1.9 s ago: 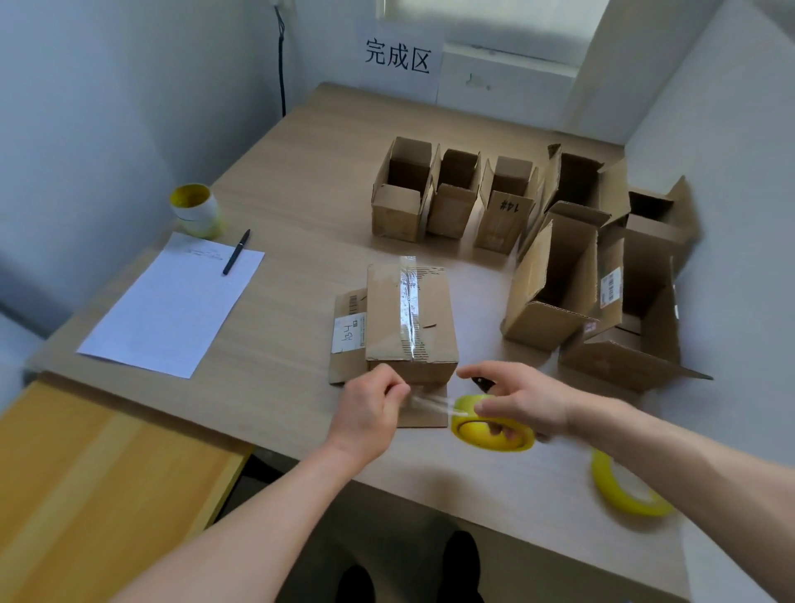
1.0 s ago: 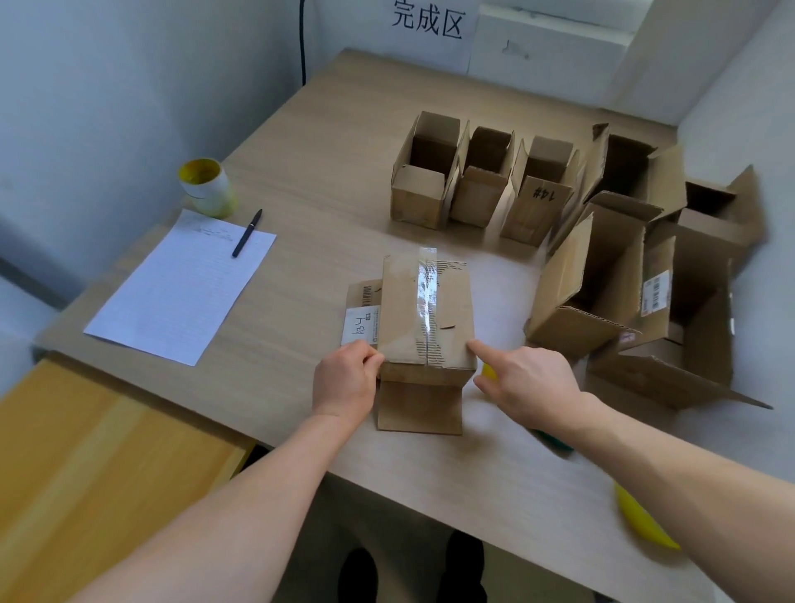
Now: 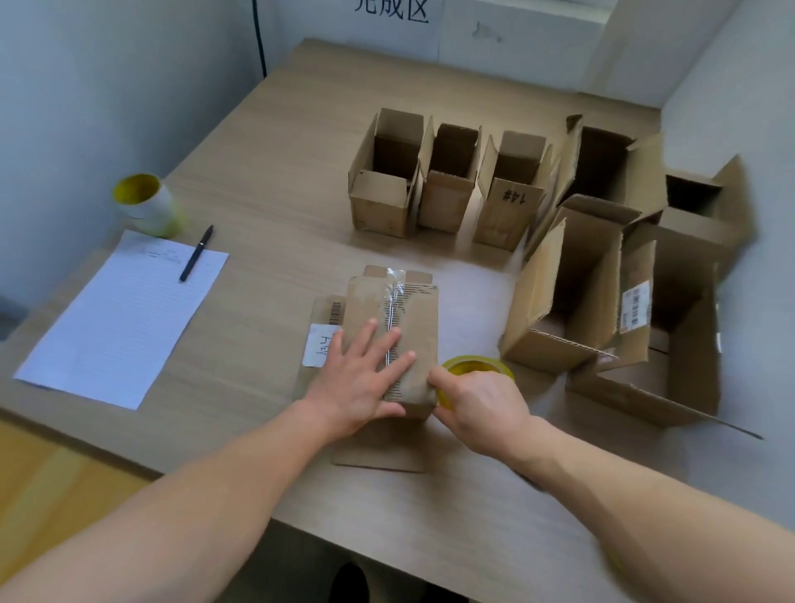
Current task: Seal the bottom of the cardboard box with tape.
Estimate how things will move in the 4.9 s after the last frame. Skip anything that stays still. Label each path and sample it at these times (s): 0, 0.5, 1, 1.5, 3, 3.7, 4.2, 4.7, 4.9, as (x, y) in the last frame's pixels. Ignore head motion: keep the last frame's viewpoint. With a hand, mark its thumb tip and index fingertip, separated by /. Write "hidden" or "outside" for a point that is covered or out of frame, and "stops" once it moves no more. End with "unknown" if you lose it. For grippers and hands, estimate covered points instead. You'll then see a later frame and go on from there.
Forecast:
yellow tape roll: (473, 377) (460, 394) (490, 371) (487, 379) (504, 377) stops
green utility knife: (510, 454) (510, 454) (510, 454) (510, 454) (480, 447) (482, 444) (482, 467) (500, 469) (500, 469)
left hand: (400, 415)/(398, 360) (425, 414)/(419, 325) (428, 407)/(468, 342) (460, 385)/(468, 386) (466, 395)/(480, 382) (465, 395)/(477, 382) (465, 397)/(478, 385) stops
right hand: (432, 405)/(435, 379) (436, 407)/(432, 369) (466, 390)/(474, 358) (472, 404)/(486, 370) (492, 474)/(502, 471) (491, 468)/(500, 465) (486, 467)/(489, 468) (532, 417)/(560, 424) (491, 404)/(507, 366)

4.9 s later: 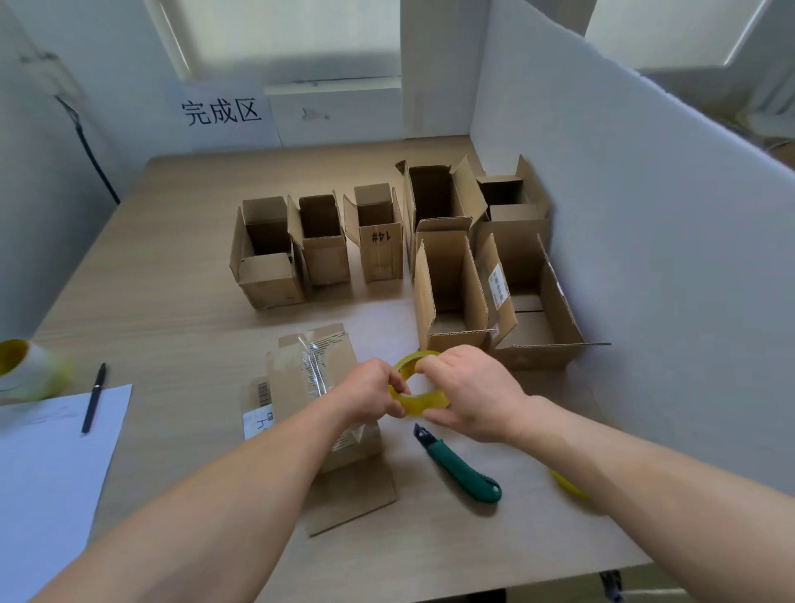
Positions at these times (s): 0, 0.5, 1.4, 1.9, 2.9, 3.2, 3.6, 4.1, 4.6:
taped cardboard box with white label: (320, 405) (320, 405) (305, 415) (309, 413) (287, 405) (287, 408) (279, 393) (269, 397) (268, 378)
yellow tape roll: (420, 382) (407, 388) (392, 372) (394, 357) (345, 363) (348, 364) (365, 362) (366, 353) (360, 380)
left hand: (407, 415)/(410, 399) (393, 404)/(386, 374) (370, 411)/(336, 398) (367, 435)/(339, 384) (275, 403)/(222, 395) (277, 407)/(209, 401) (264, 378)/(209, 353) (338, 416)/(303, 378) (272, 425)/(284, 369)
right hand: (418, 411)/(419, 374) (396, 396)/(385, 362) (385, 375)/(399, 375) (390, 361)/(405, 360) (346, 366)/(352, 366) (350, 369)/(357, 366) (365, 365)/(373, 362) (366, 357)/(373, 354) (345, 386)/(354, 385)

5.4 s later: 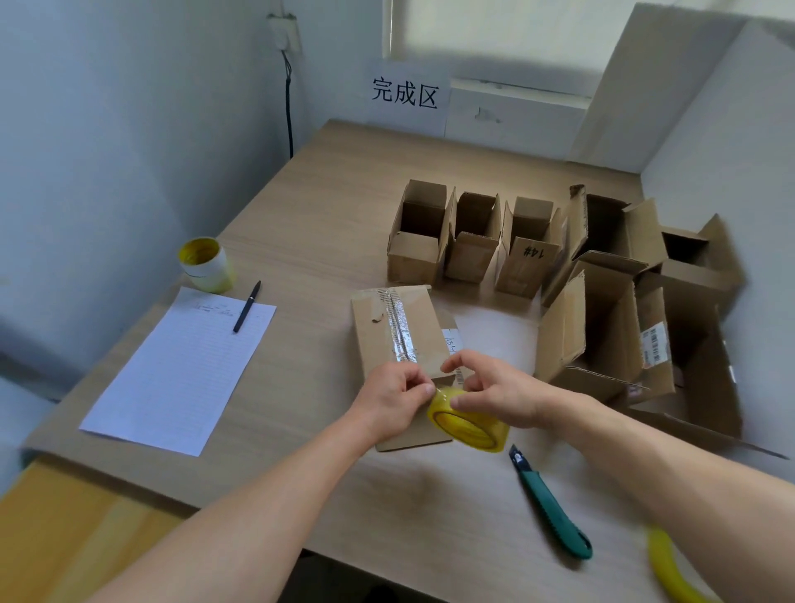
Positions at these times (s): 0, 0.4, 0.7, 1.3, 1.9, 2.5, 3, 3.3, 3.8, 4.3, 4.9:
taped cardboard box with white label: (401, 351) (401, 351) (401, 351) (401, 351) (401, 351) (400, 354) (401, 361) (400, 368) (400, 372) stops
yellow tape roll: (468, 420) (524, 411) (486, 391) (472, 367) (478, 363) (472, 363) (469, 386) (471, 397) (496, 372) stops
left hand: (428, 386)/(429, 393) (395, 388)/(398, 399) (373, 384)/(376, 395) (359, 380)/(364, 390) (366, 390)/(359, 390) (414, 407)/(413, 358) (423, 388)/(412, 353) (422, 397)/(456, 353) (465, 393)/(478, 346) (467, 392)/(472, 380) (468, 391)/(472, 378)
right hand: (445, 402)/(441, 376) (472, 400)/(479, 393) (471, 386)/(455, 363) (450, 368)/(453, 341) (446, 377)/(443, 347) (444, 382)/(439, 343) (463, 399)/(450, 362) (476, 409)/(475, 404) (479, 385)/(495, 381) (481, 390)/(489, 367) (549, 499)/(546, 483)

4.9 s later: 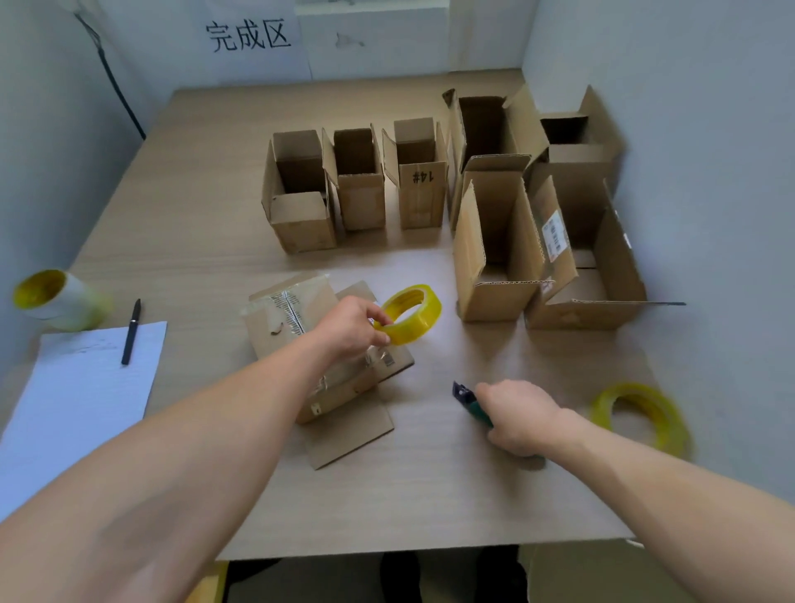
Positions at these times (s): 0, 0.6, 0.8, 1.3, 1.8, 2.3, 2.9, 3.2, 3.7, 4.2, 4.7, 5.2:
yellow tape roll: (409, 315) (411, 313) (412, 313) (410, 313) (414, 323) (403, 342) (426, 315) (408, 322) (401, 303) (410, 306) stops
green utility knife: (488, 416) (427, 386) (422, 384) (450, 387) (468, 395) (468, 395) (468, 395) (468, 395) (468, 395) (456, 390) (449, 411) (431, 377)
left hand: (388, 342)/(390, 327) (390, 343)/(392, 326) (390, 343)/(393, 327) (391, 343)/(391, 326) (402, 349)/(404, 337) (373, 353)/(380, 330) (373, 358)/(377, 331) (384, 355)/(384, 317) (387, 346)/(395, 331) stops
right hand: (491, 418)/(486, 403) (430, 386)/(429, 376) (423, 382)/(422, 374) (457, 391)/(450, 382) (402, 341)/(399, 311) (401, 341)/(384, 333) (396, 339)/(385, 336) (394, 334)/(384, 330) (408, 314)/(420, 298) (466, 392)/(460, 379) (462, 424)/(458, 398) (427, 383)/(427, 370)

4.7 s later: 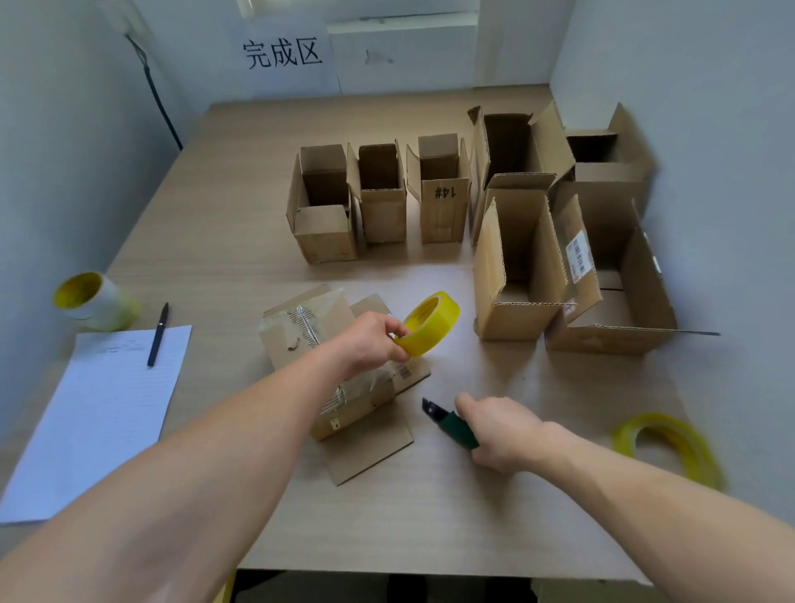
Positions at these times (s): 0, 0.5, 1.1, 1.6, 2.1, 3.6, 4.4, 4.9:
yellow tape roll: (427, 323) (428, 324) (428, 317) (425, 343) (418, 352) (425, 341) (429, 352) (475, 410)
green utility knife: (462, 431) (443, 396) (450, 394) (463, 423) stops
left hand: (407, 361)/(411, 346) (406, 359)/(411, 344) (412, 352)/(412, 339) (409, 367)/(416, 345) (392, 360)/(395, 342) (396, 353)/(383, 343) (356, 343)/(349, 337) (343, 373)/(307, 342)
right hand: (475, 445)/(471, 418) (441, 402)/(441, 389) (450, 399)/(457, 390) (416, 351)/(414, 315) (396, 358)/(395, 342) (397, 349)/(403, 352) (425, 363)/(427, 360) (466, 436)/(459, 432)

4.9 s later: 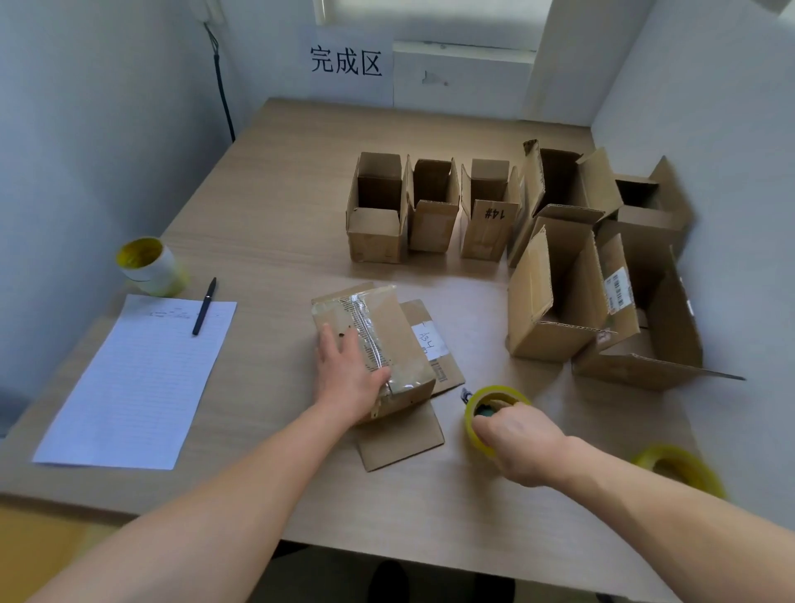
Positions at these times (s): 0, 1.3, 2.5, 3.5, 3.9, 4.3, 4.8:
taped cardboard box with white label: (375, 358) (399, 355) (396, 359) (393, 358) (394, 361) (391, 358) (382, 347)
yellow tape roll: (497, 420) (510, 454) stops
left hand: (386, 366)/(355, 332) (386, 333)/(357, 301) (398, 325)/(379, 268) (415, 387)/(375, 354) (410, 408)/(384, 340) (396, 375)/(367, 329) (383, 365)/(326, 321)
right hand: (498, 440)/(492, 436) (431, 330)/(434, 290) (402, 327)/(420, 273) (403, 372)/(402, 324) (421, 405)/(410, 337) (414, 381)/(401, 340) (400, 375)/(401, 322)

